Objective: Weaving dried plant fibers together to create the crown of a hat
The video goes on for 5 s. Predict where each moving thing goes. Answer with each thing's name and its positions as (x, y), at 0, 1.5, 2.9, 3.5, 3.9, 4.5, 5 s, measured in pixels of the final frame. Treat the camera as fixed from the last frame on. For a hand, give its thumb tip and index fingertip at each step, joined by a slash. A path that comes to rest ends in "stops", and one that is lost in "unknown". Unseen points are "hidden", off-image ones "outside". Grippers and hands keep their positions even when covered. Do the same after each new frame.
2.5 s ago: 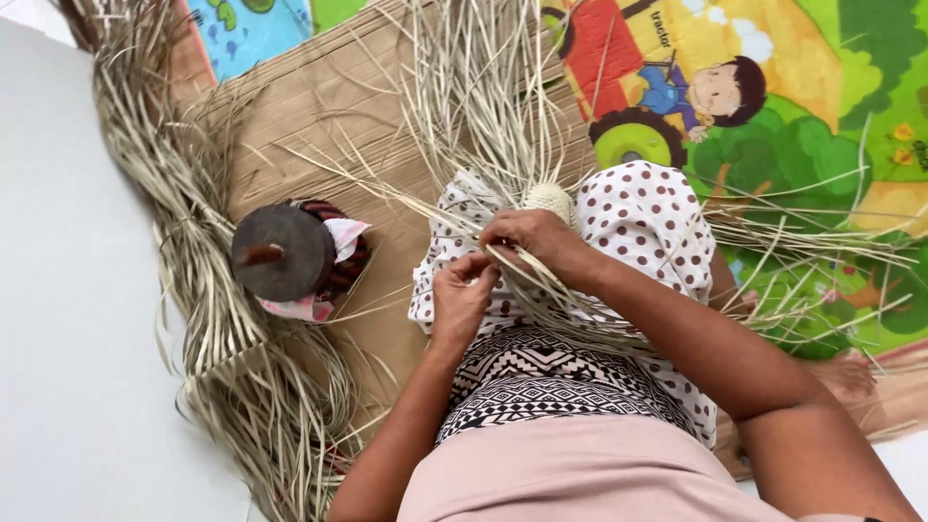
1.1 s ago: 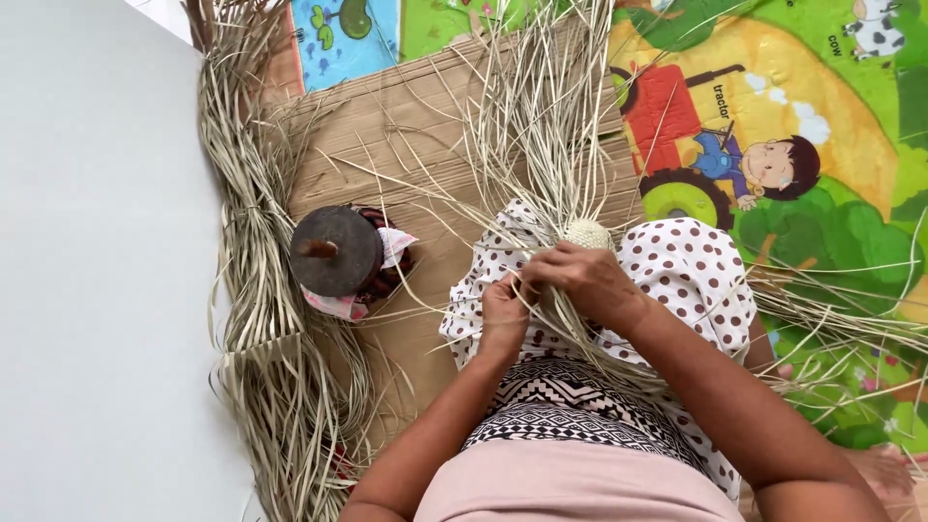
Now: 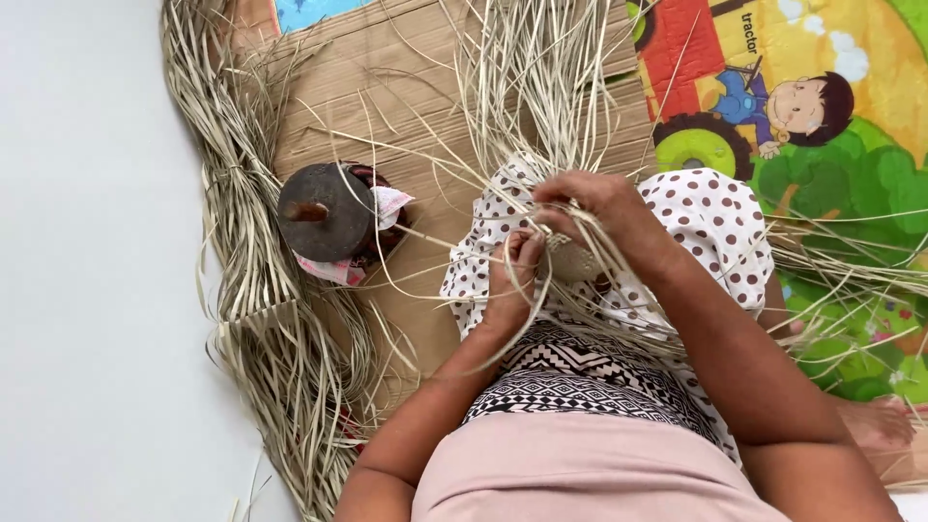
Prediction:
partly woven straw hat crown: (574, 252) (589, 211) (593, 215) (571, 273) (583, 216) stops
left hand: (550, 236)/(551, 244) (547, 241)/(543, 235) (554, 246)/(546, 239) (550, 254)/(546, 252) (561, 247)/(553, 242) (549, 226)/(541, 222) (552, 212)/(540, 207)
right hand: (541, 218)/(531, 204) (550, 261)/(543, 251) (556, 255)/(552, 250) (504, 220)/(510, 220) (552, 239)/(553, 233) (530, 272)/(535, 223) (545, 290)/(534, 273)

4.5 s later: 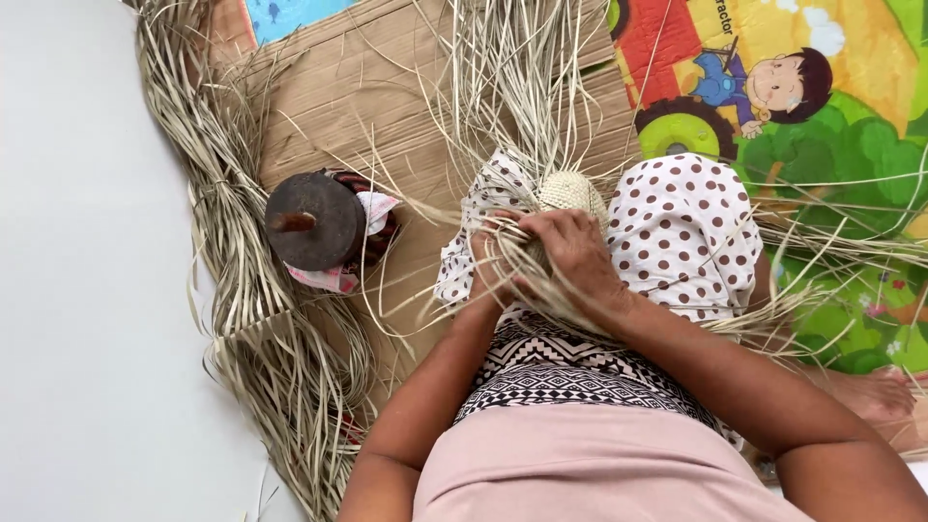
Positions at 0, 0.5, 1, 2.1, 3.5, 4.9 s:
partly woven straw hat crown: (570, 206) (569, 210) hidden (571, 215) (571, 215) (529, 236)
left hand: (533, 220)/(525, 217) (536, 206)/(523, 202) (367, 160)/(383, 177) (536, 230)/(530, 225) (538, 236)/(537, 232) (482, 257)/(488, 241)
right hand: (518, 268)/(519, 218) (532, 285)/(521, 268) unknown

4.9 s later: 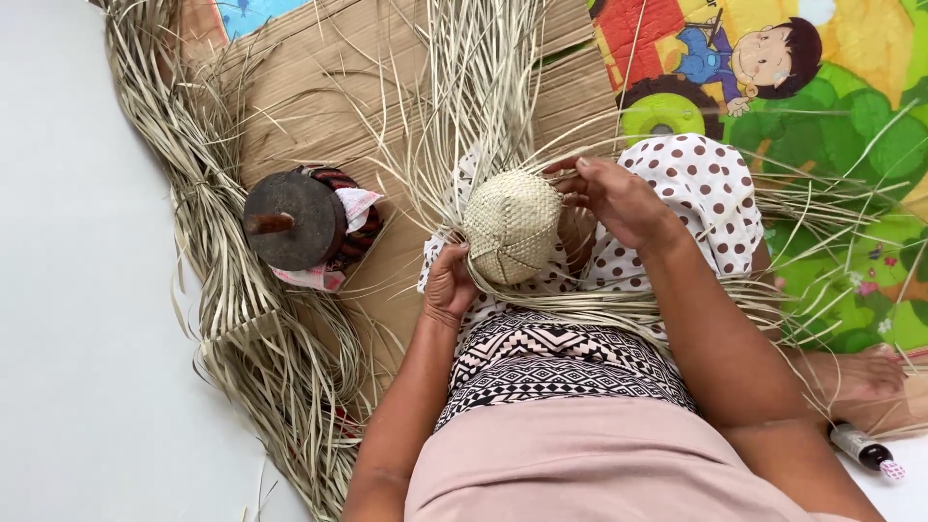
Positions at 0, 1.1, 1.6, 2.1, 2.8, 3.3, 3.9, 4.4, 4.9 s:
partly woven straw hat crown: (512, 225) (533, 194) (547, 184) (548, 202) stops
left hand: (468, 248)/(473, 231) (481, 215)/(486, 210) (484, 204)/(495, 199) (502, 212)/(503, 196) (536, 257)/(515, 201) (512, 207)/(516, 212) (516, 215)/(517, 208) (521, 218)/(520, 214) (516, 226)/(514, 218)
right hand: (582, 163)/(550, 167) (592, 194)/(591, 182) (508, 312)/(524, 286) (520, 309)/(531, 303) (531, 304)/(538, 300) (533, 300)/(540, 296) (567, 252)/(549, 210) (566, 252)/(544, 216) (563, 249)/(541, 221)

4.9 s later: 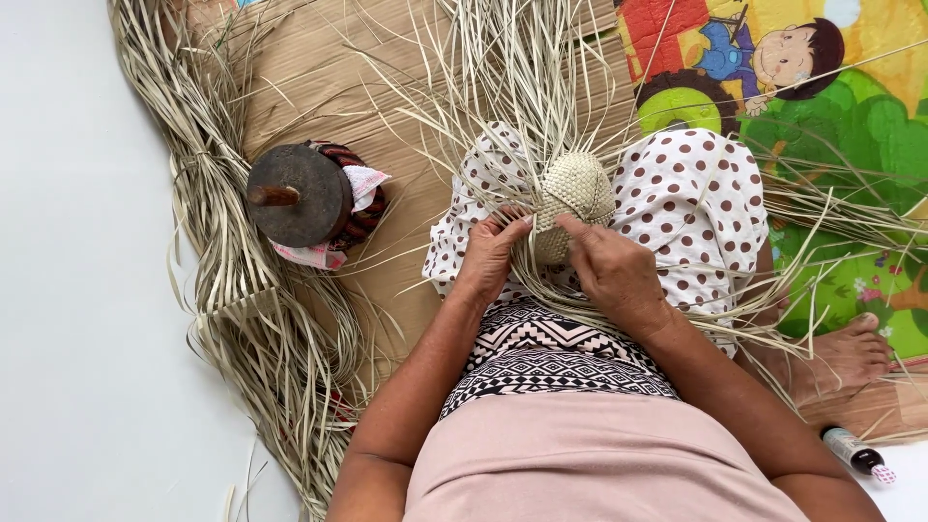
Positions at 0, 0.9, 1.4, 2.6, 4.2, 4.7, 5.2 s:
single dried fiber strand: hidden hidden hidden (335, 309) (488, 232) (526, 253) (424, 358)
left hand: (532, 218)/(530, 210) (518, 199)/(515, 203) (516, 202)/(514, 205) (358, 316)/(360, 314) (321, 300)/(326, 292) (230, 264)/(232, 258) (213, 202)/(212, 204)
right hand: (579, 243)/(559, 214) (560, 239)/(540, 218) (554, 240)/(538, 221) (673, 209)/(643, 205) unknown

